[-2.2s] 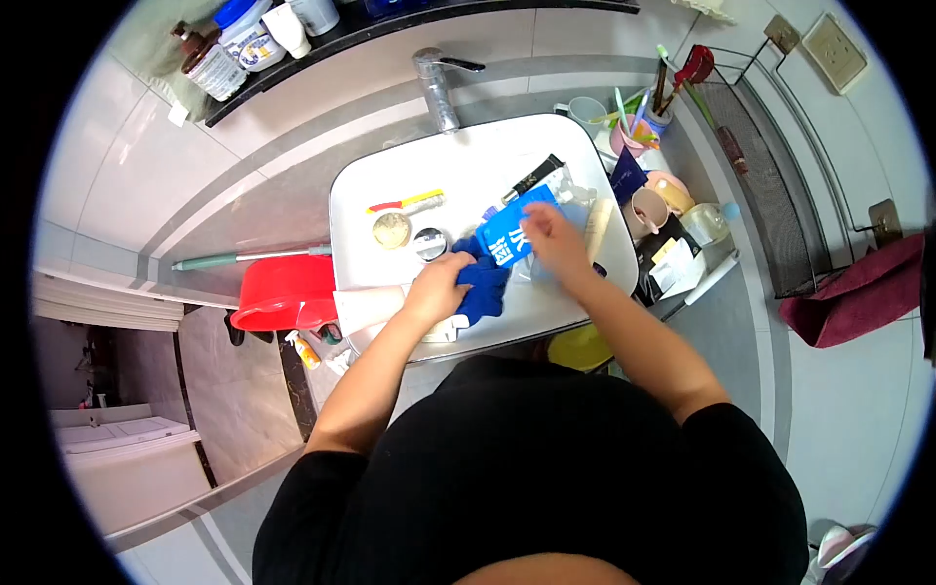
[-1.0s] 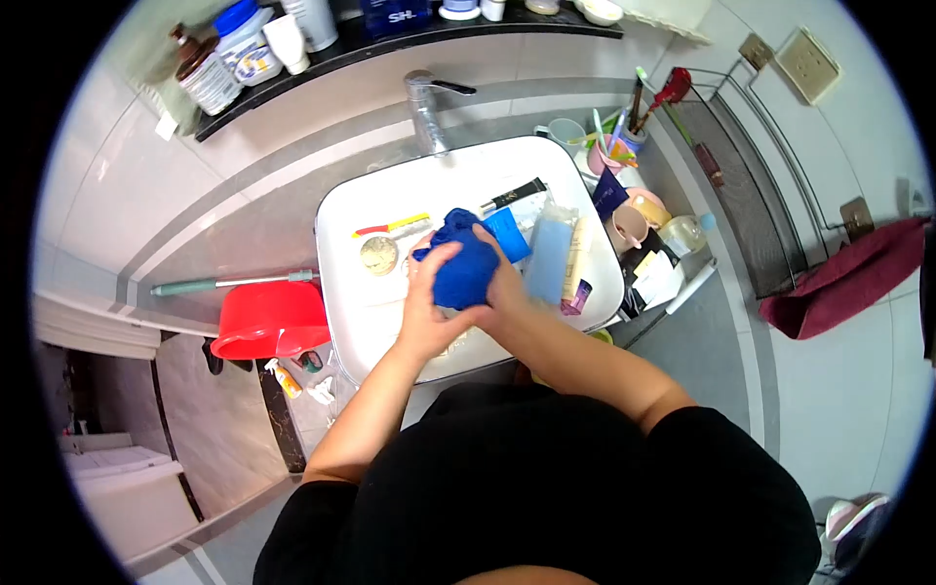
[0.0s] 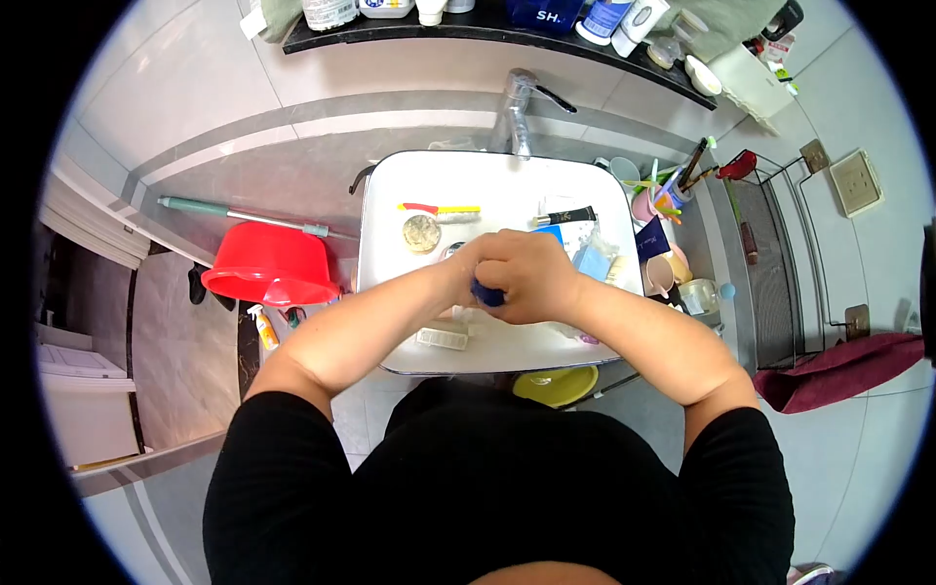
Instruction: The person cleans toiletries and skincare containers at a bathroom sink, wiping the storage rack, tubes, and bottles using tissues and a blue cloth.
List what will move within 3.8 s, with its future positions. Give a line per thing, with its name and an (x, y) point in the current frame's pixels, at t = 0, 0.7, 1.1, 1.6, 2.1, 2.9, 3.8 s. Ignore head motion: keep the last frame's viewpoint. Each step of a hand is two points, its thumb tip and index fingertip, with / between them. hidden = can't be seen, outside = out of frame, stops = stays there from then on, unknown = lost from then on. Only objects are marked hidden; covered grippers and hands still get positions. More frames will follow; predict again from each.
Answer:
blue cloth: (487, 292) (498, 247) (522, 281) (453, 279) (411, 315) (297, 334) (611, 276)
pink tube: (429, 309) (429, 309) (429, 309) hidden hidden (402, 300) (702, 226)
left hand: (517, 240)/(535, 255) (472, 196)/(493, 202) (489, 233)/(512, 244) (409, 225)/(447, 232) (346, 264)/(390, 260) (228, 310)/(245, 286) (615, 269)/(607, 226)
right hand: (487, 297)/(498, 285) (556, 226)/(564, 199) (557, 249)/(548, 248) (509, 251)/(474, 252) (450, 315)/(444, 287) (421, 320)/(420, 286) (732, 214)/(696, 202)

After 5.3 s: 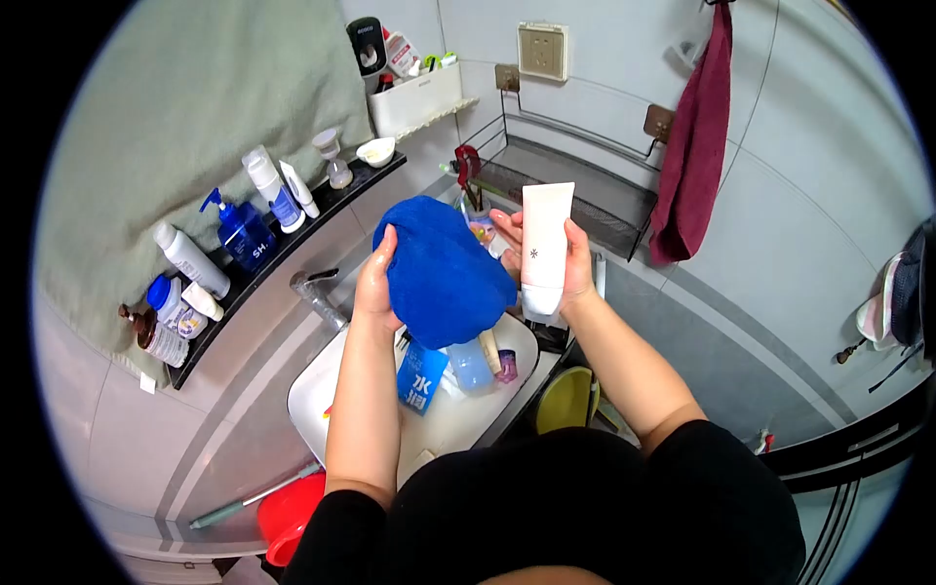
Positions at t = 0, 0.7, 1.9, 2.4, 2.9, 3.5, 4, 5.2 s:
blue cloth: (443, 273) (486, 308) (268, 421) (250, 489) (245, 500) (204, 475) (208, 433) (285, 304)
pink tube: (544, 249) (542, 297) (303, 332) (257, 420) (247, 437) (222, 396) (202, 353) (373, 305)
left hand: (388, 227)/(422, 225) (464, 271)/(470, 262) outside/(324, 582) outside/(256, 577) (269, 564)/(248, 557) (212, 497)/(194, 468) (236, 440)/(208, 413) (362, 330)/(285, 299)
right hand: (571, 218)/(514, 214) (556, 276)/(522, 267) (285, 297)/(223, 336) (223, 390)/(198, 421) (212, 410)/(194, 445) (205, 459)/(196, 433) (181, 376)/(194, 335) (361, 331)/(336, 277)

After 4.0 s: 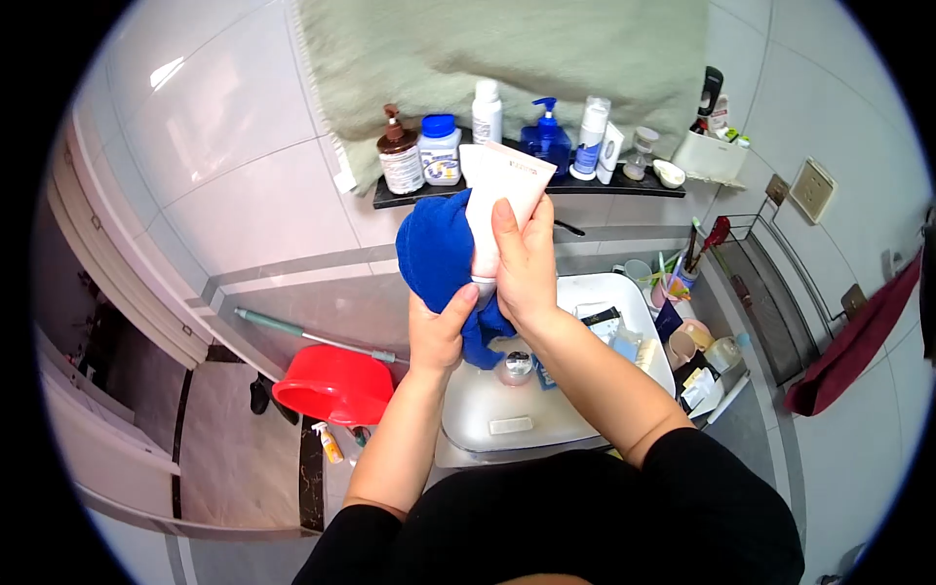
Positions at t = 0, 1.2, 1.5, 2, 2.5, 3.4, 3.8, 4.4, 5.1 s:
blue cloth: (440, 260) (611, 230) (678, 237) (713, 268) (708, 279) (707, 275) (691, 279) (659, 262) (596, 302)
pink tube: (502, 202) (658, 283) (684, 299) (782, 215) (756, 213) (751, 222) (739, 215) (751, 217) (751, 217)
left hand: (474, 287)/(451, 247) (653, 293)/(605, 226) (691, 239)/(666, 213) (719, 260)/(706, 235) (718, 275)/(703, 251) (716, 271)/(702, 250) (700, 274)/(684, 254) (654, 247)/(648, 232) (589, 292)/(581, 275)
right hand: (499, 200)/(511, 183) (628, 292)/(647, 244) (679, 334)/(697, 275) (775, 212)/(778, 208) (739, 226)/(766, 223) (738, 223)/(750, 230) (726, 217)/(749, 222) (697, 299)/(697, 292) (657, 360)/(649, 358)

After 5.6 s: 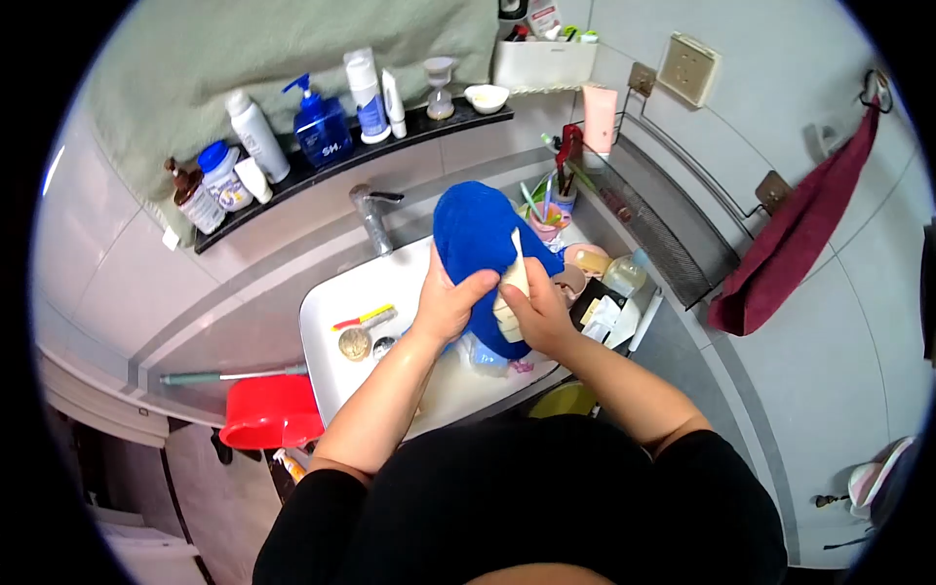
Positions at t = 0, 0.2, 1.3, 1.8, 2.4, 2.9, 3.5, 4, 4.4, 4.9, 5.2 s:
blue cloth: (484, 249) (468, 236) (505, 170) (548, 223) (513, 250) (528, 243) (451, 264) (376, 325) (391, 349) (449, 324) (467, 304)
cream tube: (512, 290) (507, 261) (545, 251) (633, 138) (623, 128) stops
light blue pack in clear wrap: (484, 355) (484, 355) (484, 355) (484, 355) (484, 355) (484, 355) (484, 355) (486, 327) (488, 313) (586, 222) (670, 132)
left hand: (492, 270)/(466, 220) (463, 210)/(470, 198) (527, 186)/(495, 151) (554, 247)/(518, 200) (523, 261)/(489, 221) (537, 254)/(504, 216) (451, 263)/(429, 229) (371, 326)/(352, 296) (401, 361)/(378, 324) (455, 341)/(438, 300) (472, 319)/(456, 279)
right hand: (501, 289)/(507, 273) (506, 263)/(511, 251) (557, 230)/(547, 194) (650, 121)/(632, 114) (626, 124)/(629, 126) (629, 142)/(629, 141) (588, 139)/(593, 129) (472, 353)/(484, 305) (495, 330)/(513, 290) (600, 263)/(604, 206) (668, 147)/(673, 112)

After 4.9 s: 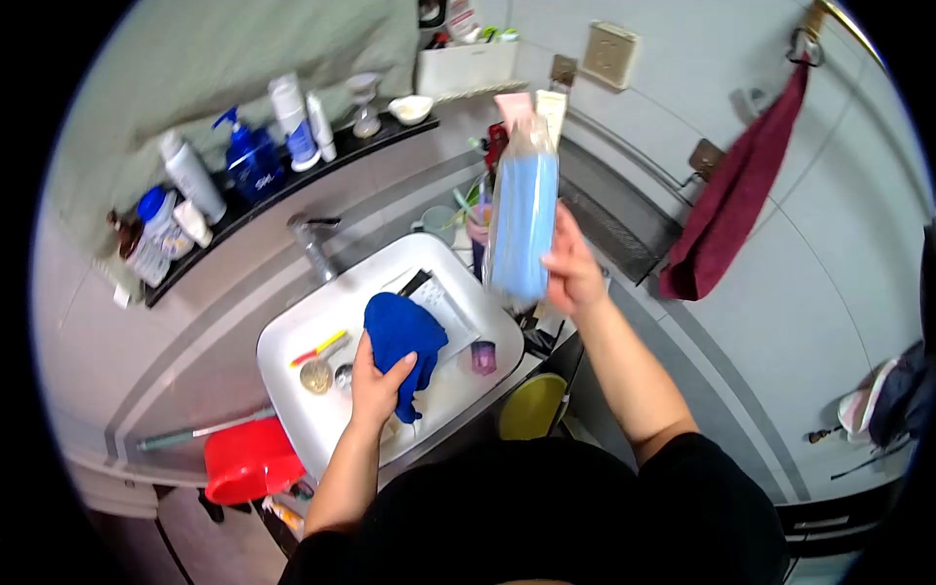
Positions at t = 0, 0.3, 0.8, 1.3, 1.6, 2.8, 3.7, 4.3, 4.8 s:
blue cloth: (405, 339) (419, 317) (404, 307) (351, 348) (338, 391) (425, 339) (454, 318) (421, 297) (437, 319)
light blue pack in clear wrap: (524, 216) (598, 116) (575, 166) (597, 182) stops
blue spouted pouch: (404, 340) (404, 340) (404, 340) (404, 340) (393, 345) (497, 265) (504, 241) (490, 240) (530, 264)
left hand: (413, 355)/(390, 318) (427, 330)/(404, 294) (409, 316)/(386, 286) (357, 355)/(329, 328) (346, 419)/(316, 379) (437, 346)/(406, 306) (467, 296)/(440, 266) (455, 303)/(423, 278) (460, 340)/(452, 314)
right hand: (543, 254)/(540, 198) (596, 131)/(597, 97) (601, 187)/(591, 174) (454, 292)/(453, 272) (406, 323)/(418, 309) (546, 198)/(524, 190) (567, 180)/(551, 171) (563, 184)/(532, 193) (572, 232)/(513, 227)

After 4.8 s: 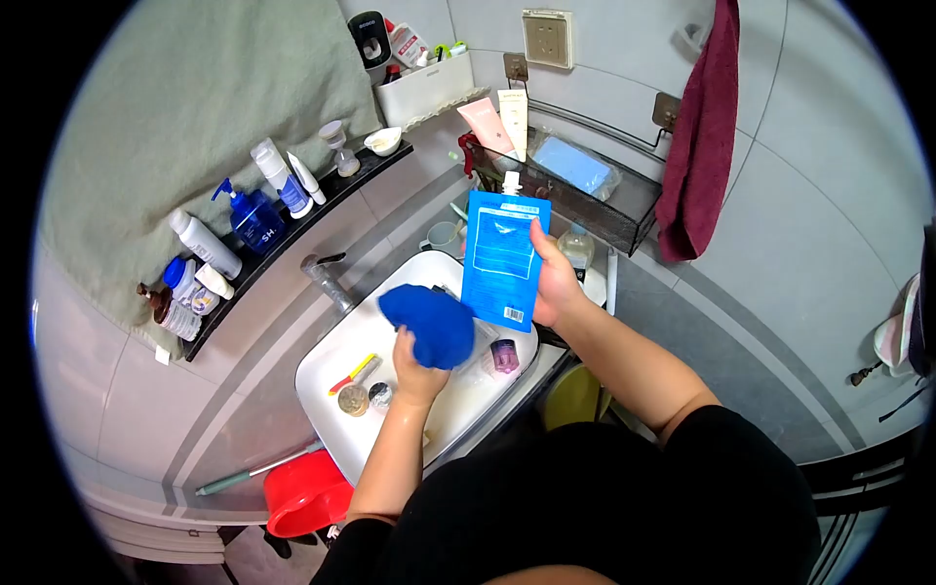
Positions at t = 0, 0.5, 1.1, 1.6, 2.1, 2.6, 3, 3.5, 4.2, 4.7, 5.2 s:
blue cloth: (430, 323) (466, 294) (414, 267) (427, 265) (384, 304) (387, 374) (420, 384) (409, 313) (434, 314) (406, 337) (395, 388)
blue spouted pouch: (506, 257) (500, 248) (542, 210) (537, 131) (532, 144) stops
slim black tube: (416, 301) (416, 301) (416, 301) (416, 301) (416, 301) (416, 301) (408, 317) (422, 282) (544, 105) (522, 125) (500, 146)
left hand: (456, 339)/(441, 316) (460, 335)/(467, 286) (416, 294)/(402, 250) (431, 291)/(416, 251) (395, 324)/(371, 294) (398, 396)/(371, 369) (416, 410)/(401, 378) (431, 328)/(384, 293) (448, 328)/(418, 298) (420, 348)/(389, 325) (410, 401)/(374, 377)
right hand: (534, 218)/(481, 227) (534, 210)/(472, 217) (578, 168)/(536, 183) (532, 110)/(544, 123) (532, 127)/(557, 128) (452, 320)/(449, 298) (425, 314)/(416, 308) (428, 312)/(415, 296) (534, 136)/(534, 132) (476, 187)/(464, 172) (443, 358)/(460, 306)

